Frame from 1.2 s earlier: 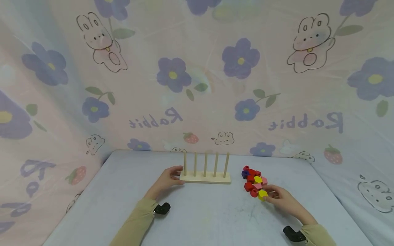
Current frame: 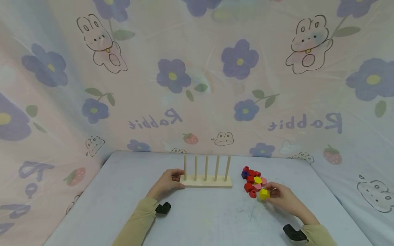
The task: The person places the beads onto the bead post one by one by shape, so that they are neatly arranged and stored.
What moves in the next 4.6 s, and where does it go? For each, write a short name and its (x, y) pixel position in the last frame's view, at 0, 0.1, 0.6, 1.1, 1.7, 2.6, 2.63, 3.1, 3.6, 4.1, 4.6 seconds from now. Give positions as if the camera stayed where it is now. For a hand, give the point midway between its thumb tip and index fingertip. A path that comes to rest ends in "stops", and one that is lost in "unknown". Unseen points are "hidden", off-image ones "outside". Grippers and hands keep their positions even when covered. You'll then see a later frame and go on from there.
yellow hexagonal bead: (264, 195) (264, 190) (247, 166) (212, 158) (193, 155) (185, 157) (185, 158) (186, 172) (185, 179) stops
right hand: (266, 196) (267, 191) (248, 169) (213, 160) (193, 156) (187, 158) (187, 158) (188, 172) (190, 178) (202, 185) (242, 187)

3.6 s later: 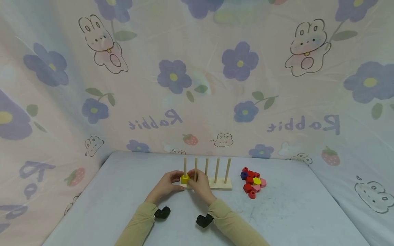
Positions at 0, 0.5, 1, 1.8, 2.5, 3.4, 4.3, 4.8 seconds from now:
right hand: (189, 179) (202, 186) (242, 187) (263, 177) (259, 179) (261, 185) (263, 184) (260, 180)

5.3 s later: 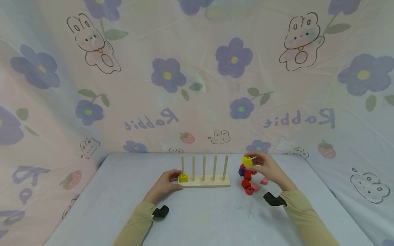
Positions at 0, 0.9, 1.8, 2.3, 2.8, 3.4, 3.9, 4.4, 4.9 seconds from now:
yellow hexagonal bead: (247, 162) (195, 149) (183, 152) (182, 157) (183, 164) (183, 172) stops
right hand: (247, 163) (195, 150) (182, 153) (183, 157) (184, 166) (185, 174) (192, 175) (212, 180) (243, 164)

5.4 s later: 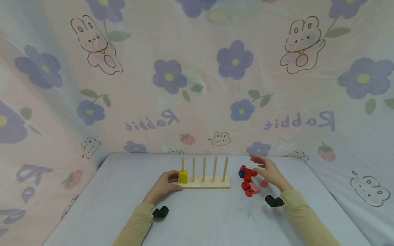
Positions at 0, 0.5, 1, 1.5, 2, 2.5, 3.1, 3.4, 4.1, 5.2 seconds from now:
red hexagonal bead: (249, 172) (249, 172) (248, 171) (250, 172) (250, 173) (249, 165) (236, 150) (219, 146) (190, 150) (183, 159)
right hand: (254, 164) (250, 170) (250, 172) (251, 175) (252, 175) (250, 166) (236, 151) (221, 147) (191, 151) (183, 159)

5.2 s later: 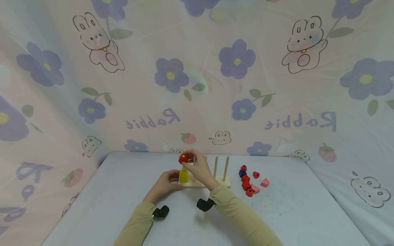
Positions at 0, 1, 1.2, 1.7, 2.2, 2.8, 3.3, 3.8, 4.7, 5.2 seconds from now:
red hexagonal bead: (183, 159) (184, 168) stops
red square bead: (246, 186) (246, 186) (246, 186) (246, 186) (246, 186) (246, 186) (246, 185) (245, 185) (241, 172) (235, 155)
right hand: (184, 159) (187, 168) (190, 170) (202, 178) (236, 174) (251, 181) (249, 185) (247, 185) (244, 172) (239, 154)

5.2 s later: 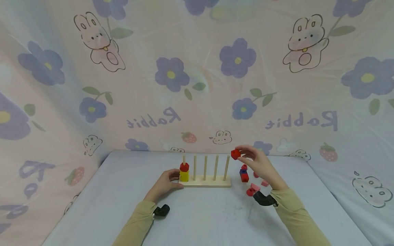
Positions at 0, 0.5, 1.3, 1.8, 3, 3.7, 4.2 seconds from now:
red square bead: (235, 154) (213, 144) (194, 153) (195, 159) (194, 178) stops
right hand: (239, 154) (217, 145) (198, 153) (197, 159) (199, 177) (215, 183) (236, 178)

